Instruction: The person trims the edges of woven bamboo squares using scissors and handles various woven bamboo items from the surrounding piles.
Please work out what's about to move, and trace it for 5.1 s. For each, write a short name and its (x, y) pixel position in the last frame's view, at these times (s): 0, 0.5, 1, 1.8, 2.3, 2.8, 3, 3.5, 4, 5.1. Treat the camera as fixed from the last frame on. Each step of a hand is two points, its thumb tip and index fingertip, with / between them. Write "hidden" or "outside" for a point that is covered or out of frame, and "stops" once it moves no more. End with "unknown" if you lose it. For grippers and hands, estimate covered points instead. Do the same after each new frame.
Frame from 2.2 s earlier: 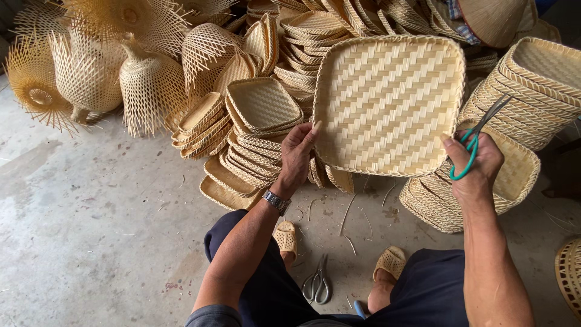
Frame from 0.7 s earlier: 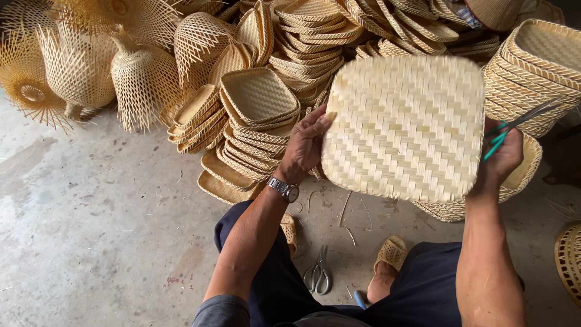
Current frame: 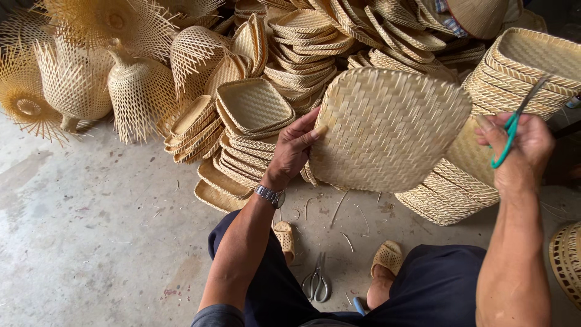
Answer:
green-handled scissors: (516, 118) (444, 126) (467, 123) (454, 123) (444, 158) (527, 191) (526, 193) (518, 194) (519, 196) (464, 117)
pale woven bamboo square tray: (389, 130) (376, 125) (361, 118) (338, 104) (383, 111) (489, 138) (486, 143) (479, 138) (483, 146) (483, 146)
golden woven bamboo square tray: (336, 168) (336, 168) (336, 168) (336, 168) (336, 168) (336, 168) (336, 168) (336, 155) (340, 162) (382, 84)
left hand: (319, 131)/(321, 107) (323, 142)/(328, 119) (310, 136)/(313, 113) (339, 153)/(352, 135) (375, 192)/(398, 176) (317, 184)/(312, 177) (311, 175)/(305, 175) (326, 174)/(310, 176) (316, 173)/(310, 179) (301, 119)/(315, 114)
right hand: (484, 124)/(494, 121) (430, 142)/(461, 143) (447, 131)/(466, 127) (447, 120)/(438, 133) (433, 154)/(441, 158) (514, 186)/(518, 192) (512, 189)/(516, 196) (506, 191)/(508, 198) (509, 192)/(518, 202) (438, 124)/(446, 124)

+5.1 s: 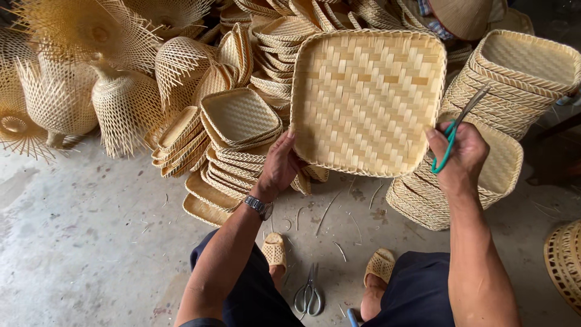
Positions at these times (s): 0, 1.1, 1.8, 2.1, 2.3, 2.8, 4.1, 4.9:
green-handled scissors: (454, 127) (380, 139) (351, 188) (344, 202) (352, 172) (379, 153) (383, 125) (382, 119)
golden woven bamboo square tray: (368, 102) (347, 195) (351, 167) (358, 155) (358, 154) (335, 124) (335, 132) (334, 129)
left hand: (291, 132)/(305, 126) (331, 162)/(330, 155) (315, 142)/(316, 132) (305, 137)/(308, 128) (296, 133)/(303, 124) (274, 124)/(278, 113) (281, 129)/(285, 118) (279, 132)/(284, 119)
right hand: (429, 135)/(437, 134) (370, 145)/(388, 137) (358, 183)/(365, 184) (347, 201)/(357, 203) (344, 182)/(363, 186) (361, 159)/(372, 162) (366, 127)/(378, 137) (362, 121)/(366, 132)

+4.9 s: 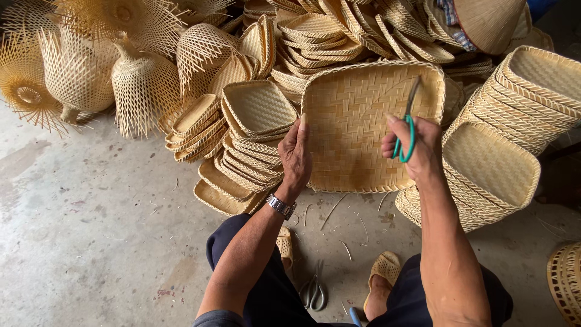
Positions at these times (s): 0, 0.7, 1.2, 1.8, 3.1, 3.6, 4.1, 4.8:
green-handled scissors: (408, 123) (415, 147) (436, 138) (436, 142) (406, 167) (406, 190) (418, 186) (457, 139)
golden woven bamboo square tray: (370, 126) (363, 132) (363, 136) (360, 145) (357, 157) (353, 155) (350, 149) (371, 149)
left hand: (302, 127)/(307, 115) (296, 121)/(299, 112) (301, 112)/(302, 112) (302, 114)/(302, 120) (313, 118)/(307, 129) (313, 116)/(307, 124) (305, 114)/(302, 121) (306, 124)/(304, 110)
right hand: (388, 123)/(389, 134) (395, 144)/(410, 149) (443, 151)/(456, 149) (452, 152)/(459, 152) (420, 176)/(423, 173) (433, 191)/(429, 189) (438, 183)/(436, 193) (435, 139)/(442, 143)

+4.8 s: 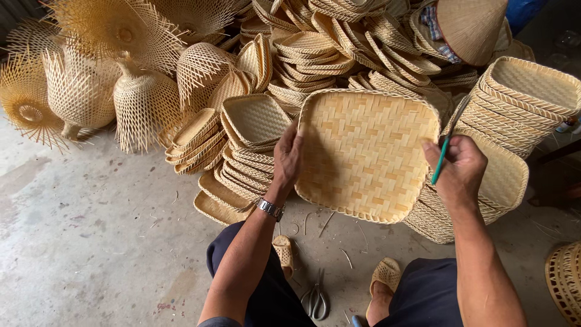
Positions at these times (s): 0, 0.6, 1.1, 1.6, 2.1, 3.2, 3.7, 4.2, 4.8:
green-handled scissors: (447, 144) (426, 159) (433, 156) (426, 165) (396, 153) (474, 145) (494, 145) (489, 148) (462, 145)
golden woven bamboo square tray: (367, 154) (370, 189) (372, 187) (379, 142) (394, 150) (395, 162) (401, 172) (398, 178) (381, 187)
left hand: (304, 132)/(301, 119) (352, 142)/(356, 136) (338, 140)/(342, 127) (327, 132)/(329, 126) (341, 149)/(343, 140) (324, 156)/(327, 146) (346, 154)/(348, 137) (336, 158)/(340, 153) (331, 149)/(336, 141)
right hand: (426, 143)/(433, 147) (411, 161)/(420, 157) (416, 157)/(425, 156) (405, 172)/(428, 162) (378, 162)/(378, 152) (450, 146)/(471, 149) (466, 144)/(475, 155) (463, 145)/(472, 153) (433, 148)/(456, 153)

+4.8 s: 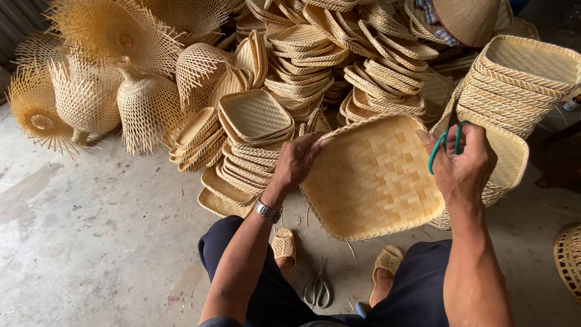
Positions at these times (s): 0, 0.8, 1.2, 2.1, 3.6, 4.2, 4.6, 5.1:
green-handled scissors: (450, 130) (361, 192) (407, 151) (454, 147) (427, 149) (416, 152) (415, 154) (510, 113)
golden woven bamboo square tray: (372, 177) (374, 152) (361, 134) (357, 134) (348, 165) (335, 172) (337, 165) (383, 132)
left hand: (322, 142)/(327, 134) (312, 144)/(311, 129) (291, 136)/(289, 122) (284, 133)/(284, 121) (361, 144)/(347, 117) (366, 144)/(348, 118) (375, 159)/(376, 138) (287, 132)/(294, 119)
right hand: (420, 134)/(445, 138) (357, 198)/(378, 199) (392, 165)/(409, 177) (440, 140)/(461, 144) (404, 148)/(418, 149) (396, 154)/(406, 156) (399, 152)/(408, 152) (477, 120)/(482, 130)

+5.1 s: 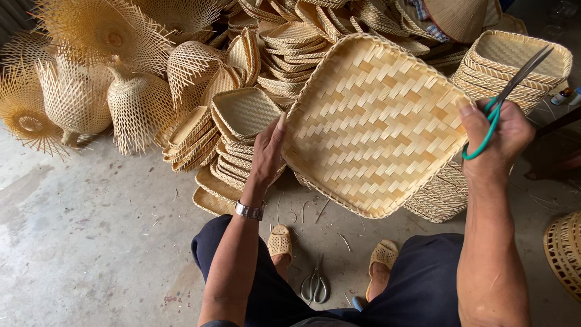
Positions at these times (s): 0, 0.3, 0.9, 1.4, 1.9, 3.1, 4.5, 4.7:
green-handled scissors: (497, 104) (491, 91) (371, 169) (448, 122) (431, 139) (452, 143) (476, 159) (524, 165)
golden woven bamboo square tray: (374, 125) (366, 111) (354, 96) (360, 109) (368, 121) (375, 119) (411, 138) (463, 142)
left hand: (280, 127)/(286, 115) (279, 126)/(291, 125) (281, 132)/(287, 125) (277, 134)/(285, 125) (376, 151)/(361, 117) (343, 131)/(331, 118) (322, 153)/(333, 157) (332, 180)/(334, 187)
right hand: (465, 111)/(470, 121) (460, 101)/(473, 111) (363, 180)/(383, 185) (419, 132)/(431, 129) (409, 136)/(429, 137) (421, 142)/(440, 147) (465, 159)/(475, 164) (509, 167)/(517, 175)

